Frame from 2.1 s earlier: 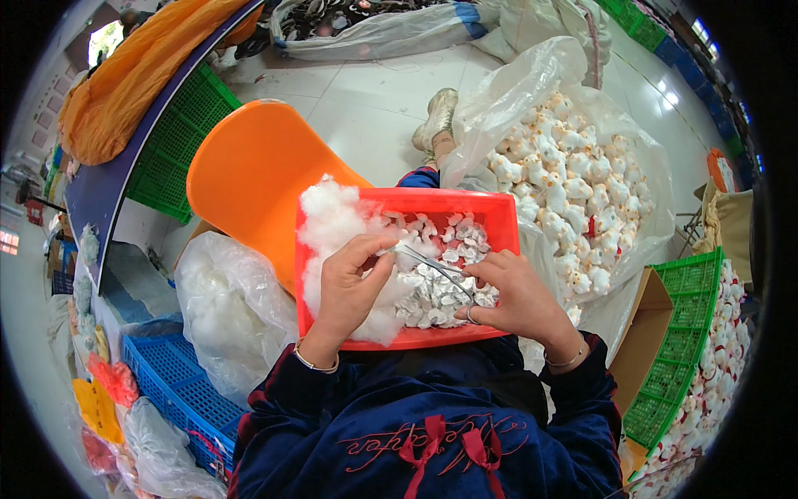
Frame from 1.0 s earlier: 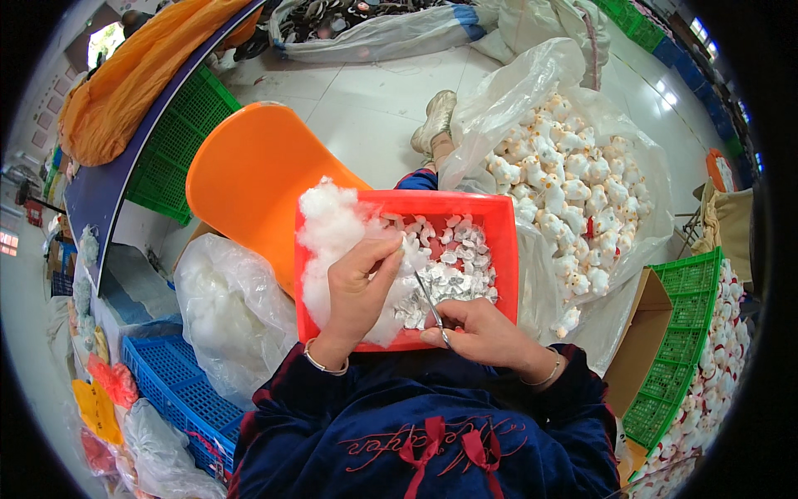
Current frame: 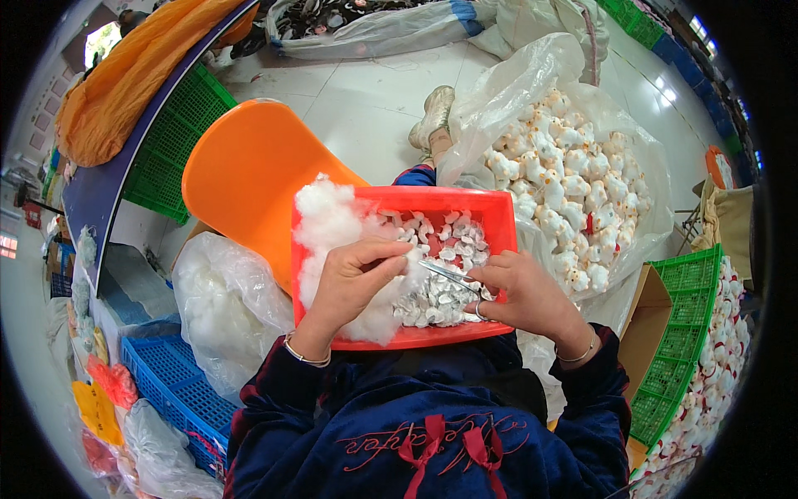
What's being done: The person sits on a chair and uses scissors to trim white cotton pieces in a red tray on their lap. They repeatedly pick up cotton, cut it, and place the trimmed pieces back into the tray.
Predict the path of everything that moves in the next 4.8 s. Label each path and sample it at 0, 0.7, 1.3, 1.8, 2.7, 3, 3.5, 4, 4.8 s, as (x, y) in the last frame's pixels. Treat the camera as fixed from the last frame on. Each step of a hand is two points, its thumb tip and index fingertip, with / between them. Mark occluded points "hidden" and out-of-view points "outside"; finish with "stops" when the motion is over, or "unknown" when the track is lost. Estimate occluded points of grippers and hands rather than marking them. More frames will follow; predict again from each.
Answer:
metal scissors: (454, 277) (435, 271) (440, 272) (439, 298) (441, 276) (451, 250) (435, 274) (458, 279) (449, 269)
small white cotton piece: (413, 256) (385, 250) (398, 245) (408, 250) (394, 232) (385, 232) (395, 230) (394, 240) (409, 257)
left hand: (402, 263)/(410, 247) (389, 256)/(394, 241) (386, 255)/(393, 237) (393, 257)/(400, 241) (392, 242)/(392, 231) (383, 241)/(385, 225) (399, 246)/(403, 231) (390, 247)/(393, 231) (398, 261)/(405, 252)
right hand: (473, 309)/(470, 282) (463, 316)/(466, 281) (458, 315)/(463, 283) (440, 327)/(452, 318) (439, 294)/(447, 265) (464, 297)/(471, 263) (437, 308)/(443, 286) (477, 317)/(480, 275) (477, 296)/(470, 267)

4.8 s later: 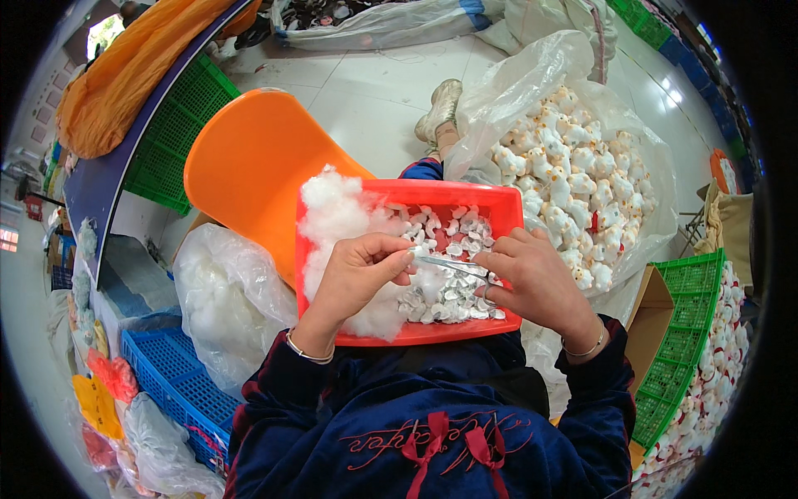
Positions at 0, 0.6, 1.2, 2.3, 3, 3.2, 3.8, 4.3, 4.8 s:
metal scissors: (456, 266) (443, 261) (422, 276) (436, 266) (447, 268) (439, 271) (437, 267) (433, 265) (432, 258)
small white cotton piece: (416, 252) (398, 242) (398, 226) (392, 225) (387, 225) (391, 226) (396, 228) (403, 228) (392, 227)
left hand: (406, 256)/(413, 247) (389, 241)/(397, 232) (395, 236)/(394, 222) (391, 235)/(393, 219) (386, 235)/(392, 224) (388, 236)/(396, 224) (395, 238)/(399, 226) (400, 238)/(406, 230) (393, 236)/(400, 218)
right hand: (485, 294)/(479, 264) (470, 299)/(469, 265) (422, 319)/(437, 313) (446, 306)/(454, 283) (465, 313)/(472, 265) (454, 313)/(458, 276) (450, 306)/(457, 284) (436, 303)/(450, 281) (446, 307)/(459, 275)

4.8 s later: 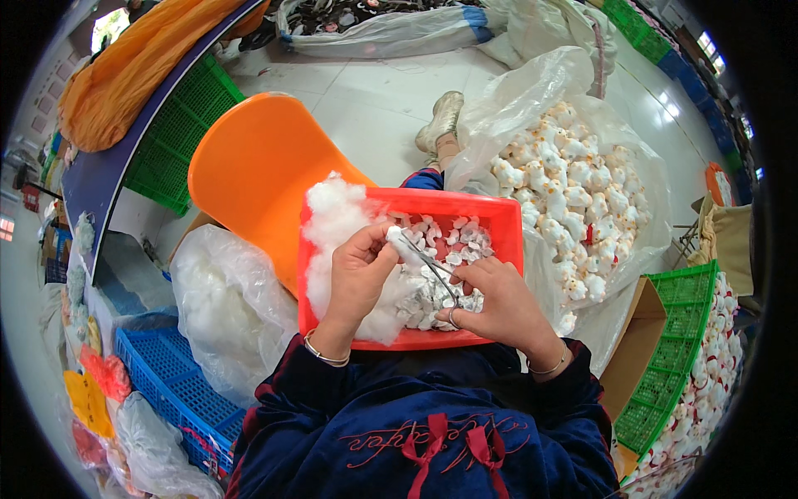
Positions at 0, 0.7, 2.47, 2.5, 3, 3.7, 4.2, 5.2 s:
metal scissors: (433, 266) (438, 265) (450, 269) (449, 269) (453, 277) (467, 236) (460, 260) (448, 281)
small white cotton piece: (394, 235) (406, 232) (406, 254) (405, 254) (394, 245) (404, 246) (416, 249) (419, 238)
left hand: (395, 244)/(402, 227) (402, 243)/(407, 233) (405, 258)/(408, 251) (405, 258)/(409, 251) (393, 250)/(397, 239) (404, 250)/(410, 241) (414, 256)/(420, 241) (419, 253)/(426, 234)
right hand: (445, 314)/(458, 283) (445, 305)/(454, 283) (481, 304)/(480, 269) (480, 304)/(478, 270) (479, 313)/(481, 281) (479, 274)/(483, 254) (481, 298)/(482, 255) (449, 322)/(451, 308)

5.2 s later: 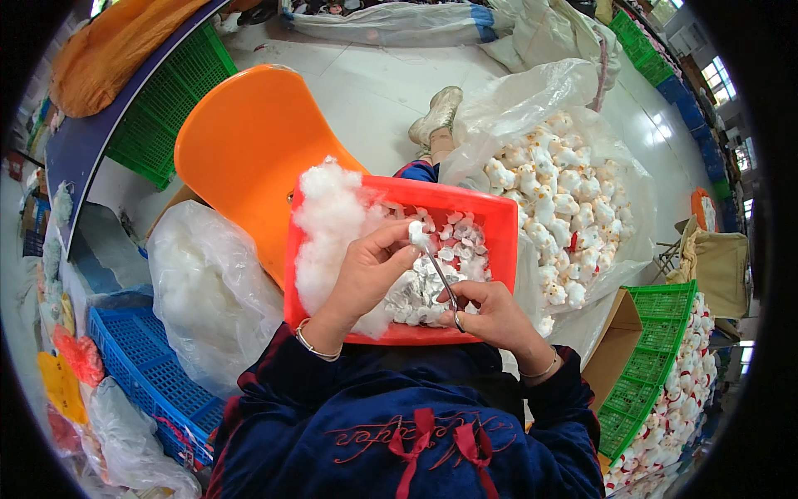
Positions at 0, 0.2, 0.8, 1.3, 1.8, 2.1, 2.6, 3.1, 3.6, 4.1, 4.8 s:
metal scissors: (441, 277) (442, 274) (444, 257) (445, 262) (445, 269) (453, 266) (446, 267) (445, 276) (441, 263) (447, 269) (465, 235)
small white cotton piece: (416, 231) (412, 231) (401, 237) (401, 239) (402, 245) (394, 248) (399, 248) (401, 251) (401, 249) (404, 250) (421, 262)
left hand: (415, 246)/(424, 227) (409, 246)/(417, 225) (400, 243)/(406, 226) (400, 244)/(407, 225) (403, 252)/(406, 240) (395, 249)/(400, 241) (399, 255)/(407, 243) (402, 252)/(407, 246) (396, 247)/(405, 244) (402, 252)/(408, 244) (420, 263)/(424, 254)
right hand: (440, 319)/(441, 304) (445, 319)/(448, 297) (460, 294)/(464, 256) (464, 296)/(467, 263) (462, 303)/(463, 276) (473, 307)/(477, 267) (468, 303)/(468, 270) (462, 310)/(459, 277) (472, 301)/(471, 260) (471, 302)/(469, 271) (427, 271)/(440, 263)

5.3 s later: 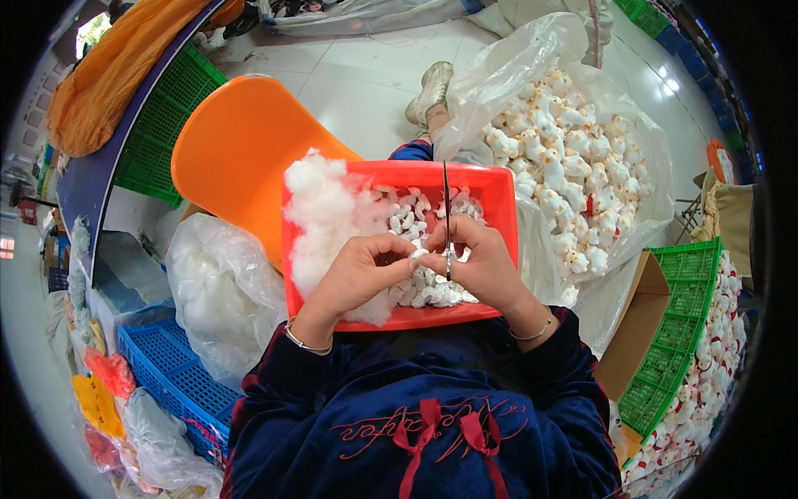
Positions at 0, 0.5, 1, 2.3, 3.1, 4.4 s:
metal scissors: (446, 215) (412, 264) (415, 263) (455, 229) (458, 268) (442, 209)
small white cotton piece: (418, 252) (386, 220) (387, 220) hidden hidden hidden
left hand: (412, 262)/(415, 255) (385, 231)/(388, 217) (388, 230)/(388, 219) (399, 250)/(399, 242) (404, 249)/(418, 232) (408, 239)/(414, 238)
right hand: (425, 262)/(435, 246) (415, 314)/(440, 303) (417, 310)/(444, 302) (482, 257)/(485, 239) (483, 307)/(466, 288) (421, 251)/(427, 242)

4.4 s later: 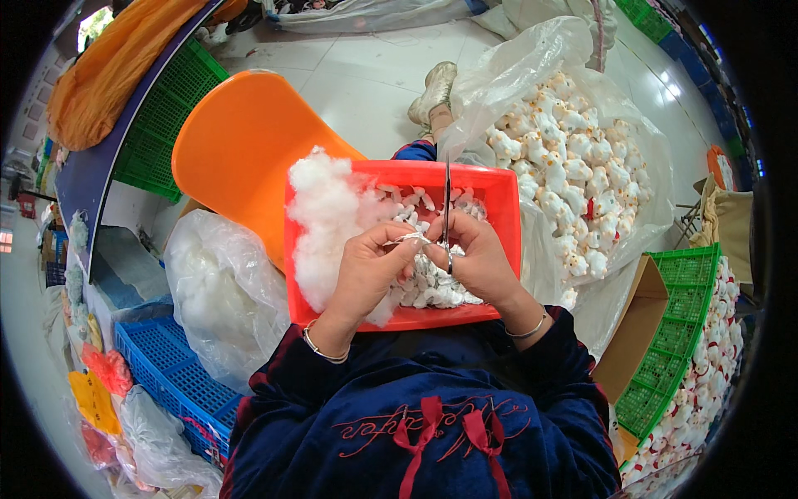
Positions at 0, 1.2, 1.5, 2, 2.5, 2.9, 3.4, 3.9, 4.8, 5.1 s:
metal scissors: (446, 210) (442, 254) (435, 257) (433, 263) (441, 276) (444, 288) (456, 287) (471, 274) (466, 266) (463, 264)
small white cotton piece: (413, 238) (404, 233) (399, 237) (396, 236) (402, 256) (398, 270) (413, 271) hidden hidden hidden
left hand: (412, 239)/(417, 238) (392, 227)/(405, 232) (394, 228)/(398, 222) (394, 240)/(394, 227) (403, 252)/(407, 258) (394, 270)/(396, 267) (401, 277)/(409, 274) (400, 254)/(411, 231) (411, 241)/(404, 260) (407, 236)/(402, 255)
right hand: (424, 251)/(430, 242) (463, 290)/(463, 261) (456, 301)/(458, 270) (446, 307)/(450, 282) (458, 314)/(459, 292) (469, 323)/(468, 298) (476, 322)/(473, 303) (498, 311)/(499, 293) (508, 297)/(506, 273) (507, 295)/(502, 267)

